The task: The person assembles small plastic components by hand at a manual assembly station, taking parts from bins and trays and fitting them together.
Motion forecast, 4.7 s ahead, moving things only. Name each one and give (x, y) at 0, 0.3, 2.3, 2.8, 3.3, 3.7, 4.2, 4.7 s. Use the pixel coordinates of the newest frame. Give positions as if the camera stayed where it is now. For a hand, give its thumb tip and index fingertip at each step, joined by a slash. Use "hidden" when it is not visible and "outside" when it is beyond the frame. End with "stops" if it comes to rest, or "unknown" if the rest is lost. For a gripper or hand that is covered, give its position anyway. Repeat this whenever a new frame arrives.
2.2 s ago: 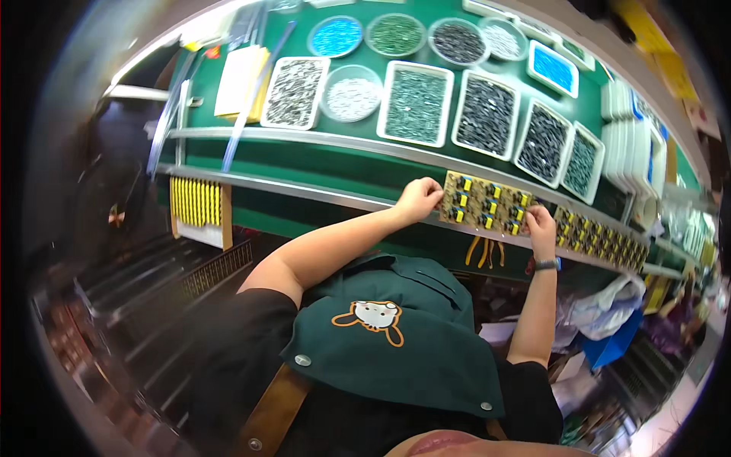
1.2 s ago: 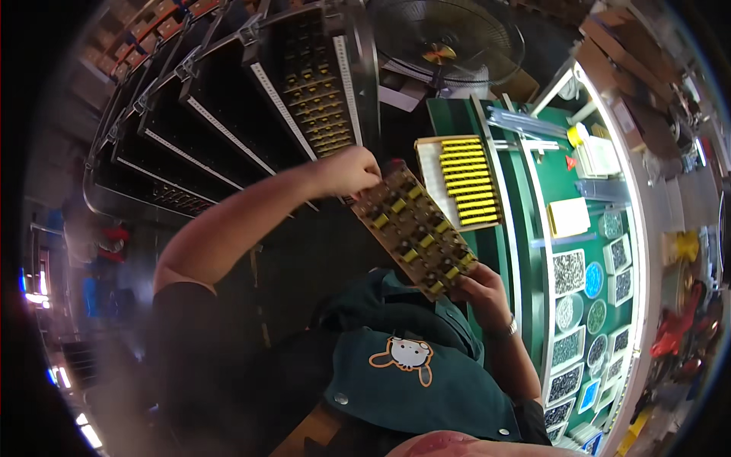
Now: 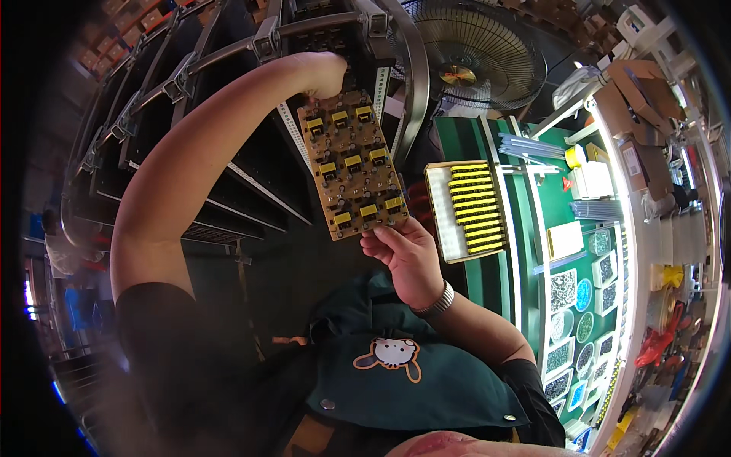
circuit board panel with yellow transformers: (353, 167) (350, 157) (328, 84) (326, 70) (329, 53) (335, 48) hidden hidden
left hand: (320, 91)/(316, 94) (323, 82)/(321, 81) (329, 272)/(330, 271) (333, 274)/(334, 273) (335, 278)/(336, 277) (342, 280)/(343, 279) (450, 246)/(448, 244) (525, 350)/(524, 343)
right hand: (382, 229)/(378, 223) (375, 218)/(371, 210) (358, 135)/(344, 126) (352, 119)/(340, 109) (346, 90)/(337, 85) (357, 97)/(340, 90) (508, 317)/(503, 315) (470, 420)/(466, 419)

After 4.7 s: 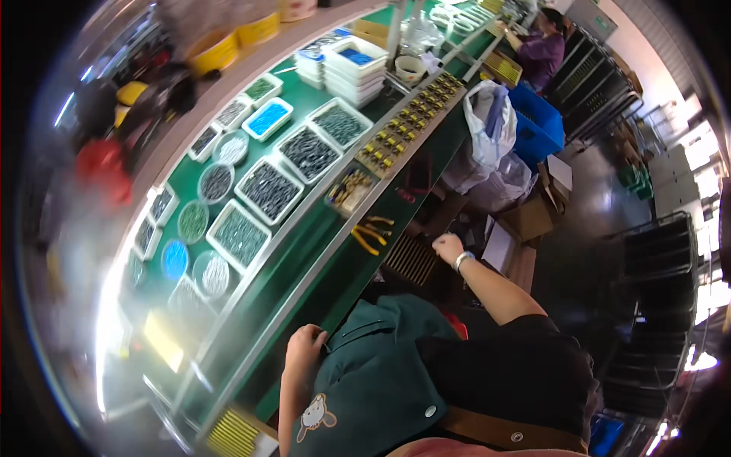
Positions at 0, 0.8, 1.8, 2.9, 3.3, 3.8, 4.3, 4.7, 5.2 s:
circuit board panel with yellow transformers: (388, 149) (388, 149) (385, 160) (327, 270) (293, 321) (268, 353) (273, 347) (273, 347) (289, 338)
circuit board panel with yellow transformers: (421, 112) (421, 112) (422, 131) (385, 206) (358, 243) (334, 273) (330, 277) (325, 280) (317, 284)
circuit board panel with yellow transformers: (444, 89) (444, 89) (443, 103) (416, 158) (392, 192) (367, 224) (361, 231) (351, 239) (339, 251)
left hand: (319, 336)/(314, 335) (303, 324)/(296, 338) (317, 349)/(316, 355) (345, 374)/(345, 381) (279, 378)/(282, 378) (258, 374)/(261, 373) (256, 371)/(259, 371) (255, 370)/(257, 370) (250, 377)/(252, 378)
right hand: (432, 243)/(433, 245) (459, 76)/(465, 86) (450, 79)/(463, 92) (418, 129)/(439, 134) (395, 161)/(420, 161) (370, 196)/(397, 192) (363, 201)/(389, 198) (349, 213)/(364, 199) (281, 333)/(277, 328)

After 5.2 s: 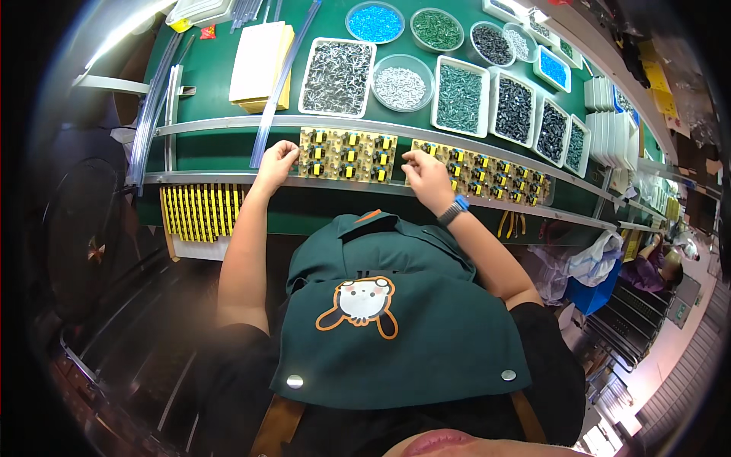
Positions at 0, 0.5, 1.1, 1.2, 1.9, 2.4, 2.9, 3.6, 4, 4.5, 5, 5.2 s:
circuit board panel with yellow transformers: (347, 155) (347, 157) (357, 196) (361, 212) (352, 348) (262, 396) (215, 394) (209, 394) (202, 409) (195, 410) (184, 399) (177, 397)
left hand: (298, 152)/(298, 155) (297, 156)/(298, 156) (300, 196)/(303, 196) (304, 218)/(307, 217) (311, 361)/(313, 356) (226, 397)/(227, 392) (183, 393)/(186, 386) (172, 394)/(173, 390) (195, 448)/(194, 450) (273, 423)/(270, 422) (277, 409)/(275, 407) (277, 406)/(275, 404)
right hand: (408, 167)/(407, 159) (401, 162)/(398, 159) (419, 188)/(417, 188) (423, 199)/(421, 198) (393, 311)/(391, 305) (295, 387)/(294, 383) (246, 401)/(244, 396) (237, 401)/(235, 395) (227, 406)/(226, 402) (219, 409)/(218, 404) (204, 399)/(205, 395) (198, 397)/(199, 392)

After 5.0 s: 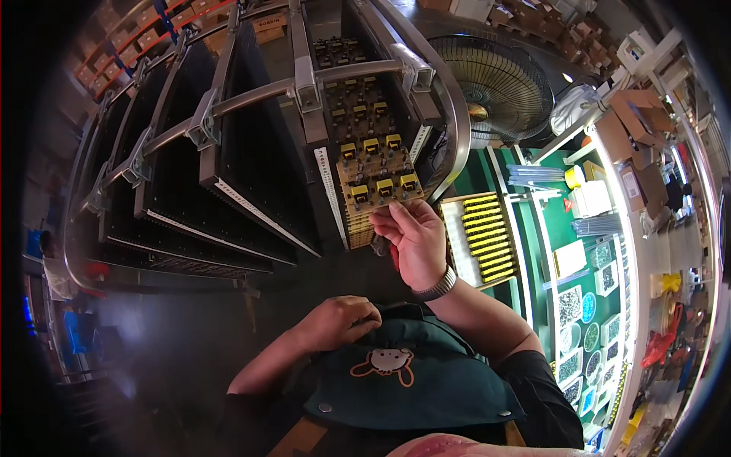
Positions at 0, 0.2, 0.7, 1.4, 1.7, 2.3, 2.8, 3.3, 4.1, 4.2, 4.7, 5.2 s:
circuit board panel with yellow transformers: (372, 154) (370, 140) (362, 122) (399, 107) hidden hidden hidden hidden hidden hidden hidden hidden
circuit board panel with yellow transformers: (549, 374) (549, 374) (549, 374) (549, 374) (549, 374) (549, 374) (561, 351) (560, 352) (558, 350) (558, 349) (560, 347) (551, 347)
left hand: (370, 326)/(374, 321) (372, 323)/(374, 320) (372, 323)/(374, 321) (395, 312)/(396, 310) (465, 288)/(463, 287) (555, 320)/(551, 320) (551, 322)/(548, 322) (549, 321)/(546, 323) stops
right hand: (397, 205)/(397, 206) (393, 192)/(393, 195) (380, 158)/(375, 178) (416, 193)/(411, 214) (496, 282)/(490, 288) (531, 385)/(527, 384) (544, 383)/(541, 384) (545, 383)/(544, 382) (540, 386)/(547, 379) (541, 385)/(549, 376) (553, 376)/(561, 370) (546, 372)/(547, 368)

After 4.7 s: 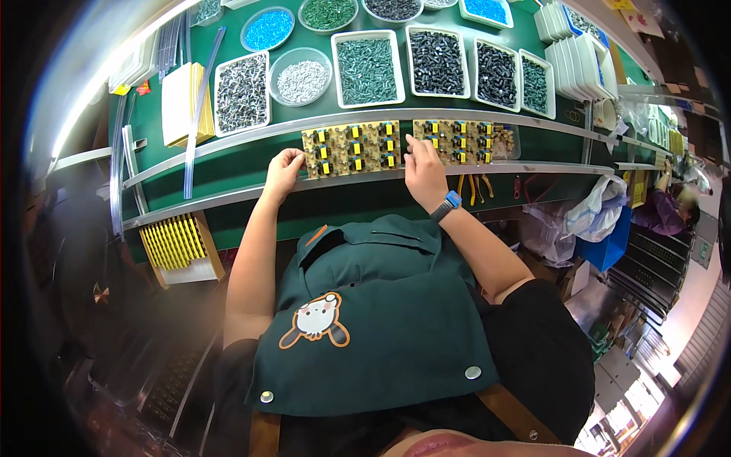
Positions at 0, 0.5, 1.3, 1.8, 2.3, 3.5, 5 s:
circuit board panel with yellow transformers: (352, 149) (350, 156) (263, 317) (246, 437) (227, 444) (210, 434) (196, 448)
left hand: (302, 157)/(306, 159) (307, 161)/(310, 163) (264, 268)/(267, 267) (241, 377)/(243, 372) (206, 421)/(207, 417) (183, 418)/(184, 415) (263, 413)/(260, 414)
right hand: (410, 157)/(406, 137) (408, 150)/(406, 142) (355, 212)/(353, 210) (279, 349)/(278, 344) (241, 412)/(239, 411) (226, 419)/(225, 416) (203, 428)/(203, 426)

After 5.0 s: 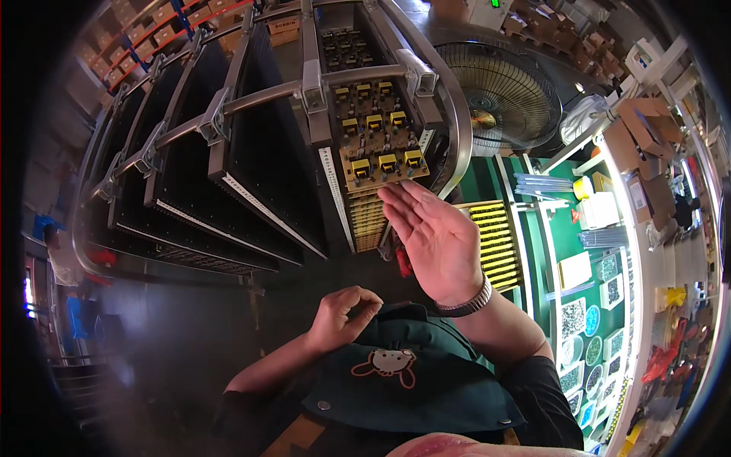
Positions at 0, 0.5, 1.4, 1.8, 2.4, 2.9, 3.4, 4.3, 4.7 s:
circuit board panel with yellow transformers: (376, 131) (370, 112) (428, 99) hidden hidden hidden hidden hidden hidden
circuit board panel with yellow transformers: (590, 409) (590, 409) (590, 409) (590, 409) (562, 405) (572, 408) (586, 402) (566, 376) (480, 310)
left hand: (374, 309)/(376, 305) (375, 310)/(377, 308) (408, 311)/(410, 308) (525, 321)/(523, 321) (561, 375)/(548, 373) (563, 380)/(547, 380) (577, 368)/(558, 372) (515, 284)/(485, 305) (420, 173)/(401, 200)
right hand: (428, 201)/(400, 185) (426, 165)/(390, 157) (471, 205)/(452, 196) (562, 354)/(559, 351) (543, 421)/(542, 420) (540, 418)/(540, 417) (550, 413)/(550, 412) (537, 364)/(533, 363) (477, 322)/(474, 318)

